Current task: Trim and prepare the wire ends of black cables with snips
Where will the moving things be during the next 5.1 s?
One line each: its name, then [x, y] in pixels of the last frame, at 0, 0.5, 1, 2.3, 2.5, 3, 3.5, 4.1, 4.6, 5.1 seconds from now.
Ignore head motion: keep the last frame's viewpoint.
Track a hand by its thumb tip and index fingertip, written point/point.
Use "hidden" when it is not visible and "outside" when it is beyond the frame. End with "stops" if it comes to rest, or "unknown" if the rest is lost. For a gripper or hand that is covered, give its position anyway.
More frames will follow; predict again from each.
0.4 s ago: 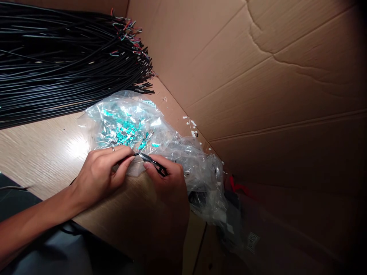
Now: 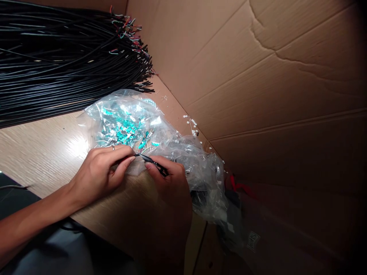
black thread snips: [155, 164] [154, 164] [154, 167] [152, 165] [153, 162] [148, 160] [148, 159] [147, 159] [144, 159] [148, 155]
black cable: [119, 162] [122, 164] [133, 158] [124, 166] [120, 163] [116, 164] [119, 158] [123, 154] [123, 154] [129, 154]
left hand: [132, 158]/[131, 166] [129, 159]/[135, 161] [130, 164]/[142, 158] [134, 160]/[135, 160] [133, 157]/[132, 162] [135, 153]/[131, 161] [139, 151]/[133, 161] [139, 145]/[133, 157] [135, 145]/[129, 158] [138, 147]/[133, 159]
right hand: [147, 163]/[142, 162] [147, 164]/[143, 165] [146, 165]/[143, 170] [145, 163]/[140, 165] [147, 161]/[142, 159] [141, 159]/[137, 150] [140, 156]/[134, 150] [140, 156]/[134, 157] [138, 157]/[133, 155] [142, 152]/[137, 159]

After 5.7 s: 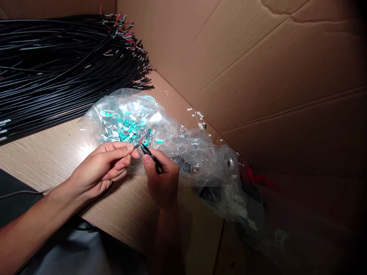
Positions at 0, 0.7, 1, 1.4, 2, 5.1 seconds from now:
black thread snips: [151, 157] [150, 156] [150, 156] [151, 157] [149, 157] [158, 267]
black cable: [132, 150] [114, 186] [115, 186] [115, 187] [116, 190] hidden
left hand: [137, 146]/[136, 156] [132, 149]/[137, 156] [134, 148]/[137, 155] [128, 150]/[121, 155] [128, 153]/[117, 153] [117, 237]/[139, 229]
right hand: [145, 156]/[140, 156] [143, 155]/[138, 154] [143, 154]/[138, 155] [144, 156]/[140, 155] [143, 156]/[137, 154] [144, 258]/[136, 246]

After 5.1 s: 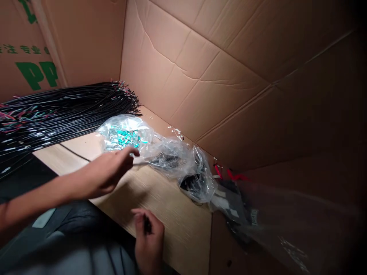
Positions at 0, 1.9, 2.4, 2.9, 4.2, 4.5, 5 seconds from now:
black thread snips: [147, 224] [200, 215] [212, 226] [243, 229] [197, 180] [192, 178] [187, 173]
black cable: [85, 159] [161, 220] [173, 230] [161, 201] [179, 176] [178, 173] [175, 169]
left hand: [122, 167]/[132, 161] [151, 221]/[138, 230] unknown
right hand: [136, 214]/[130, 212] [181, 211]/[186, 216] [190, 218]/[195, 228] [232, 207]/[224, 205] [194, 172]/[188, 174] [187, 169]/[185, 171] [181, 164]/[179, 168]

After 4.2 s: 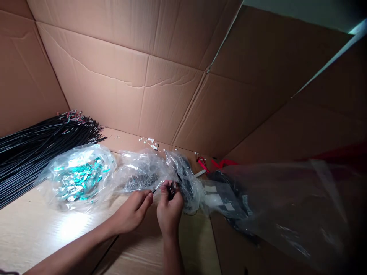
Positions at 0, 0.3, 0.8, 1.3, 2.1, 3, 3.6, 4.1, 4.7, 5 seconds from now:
black thread snips: [171, 190] [166, 190] [158, 187] [157, 188] [166, 187] [162, 187] [160, 187] [164, 185] [157, 188] [159, 187]
black cable: [150, 194] [150, 191] [145, 188] [140, 187] [132, 200] [131, 205] stops
left hand: [154, 194]/[149, 207] [152, 192]/[149, 205] [145, 187]/[148, 199] [142, 185]/[137, 200] [142, 185]/[134, 199] [142, 190]/[133, 203] [141, 191]/[132, 206] [143, 194]/[133, 209] [141, 199]/[129, 211] [143, 194]/[133, 209]
right hand: [164, 183]/[161, 186] [157, 182]/[158, 184] [150, 180]/[150, 184] [146, 182]/[147, 180] [155, 180]/[152, 184] unknown

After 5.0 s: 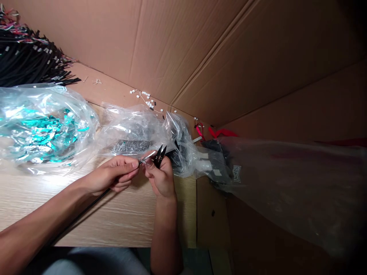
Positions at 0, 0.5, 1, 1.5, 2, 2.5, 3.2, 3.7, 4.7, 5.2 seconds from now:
black thread snips: [159, 157] [158, 161] [155, 164] [151, 160] [156, 163] [155, 160] [157, 161] [143, 165] [154, 159] [150, 158]
black cable: [122, 177] [125, 164] [136, 158] [138, 159] [136, 156] [137, 158] [137, 158] [132, 159] stops
left hand: [139, 164]/[126, 178] [136, 161]/[136, 167] [132, 165]/[138, 158] [132, 170]/[140, 163] [132, 163]/[136, 161] [131, 166]/[137, 161] [133, 164]/[137, 162] [134, 162]/[135, 169] [138, 159]/[137, 172] [134, 162]/[134, 170]
right hand: [147, 156]/[146, 160] [140, 156]/[145, 153] [143, 155]/[142, 154] [144, 156]/[142, 158] [143, 156]/[144, 152] [142, 154]/[140, 152] [143, 154]/[143, 154] [143, 155]/[135, 154] [145, 151]/[145, 155] [141, 150]/[140, 155]

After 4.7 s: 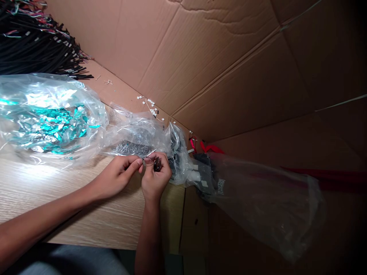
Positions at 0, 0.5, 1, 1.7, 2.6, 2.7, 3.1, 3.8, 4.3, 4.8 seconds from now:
black thread snips: [157, 163] [154, 163] [158, 164] [160, 159] [155, 158] [152, 159] [164, 164] [159, 155] [160, 153] [162, 153]
black cable: [140, 161] [138, 160] [141, 160] [128, 176] [133, 164] [132, 166] [128, 164] [119, 171] [121, 171] [122, 174]
left hand: [143, 162]/[139, 174] [137, 164]/[136, 172] [144, 162]/[139, 176] [145, 161]/[140, 177] [141, 164]/[135, 172] [140, 163]/[134, 173] [142, 156]/[139, 168] [143, 147]/[143, 149] [145, 146]/[145, 149] [149, 146]/[149, 152]
right hand: [150, 155]/[149, 159] [147, 154]/[145, 158] [147, 155]/[148, 156] [151, 152]/[148, 158] [152, 154]/[147, 156] [151, 156]/[145, 155] [159, 158]/[153, 157] [156, 150]/[153, 158] [155, 146]/[152, 154] [156, 145]/[151, 154]

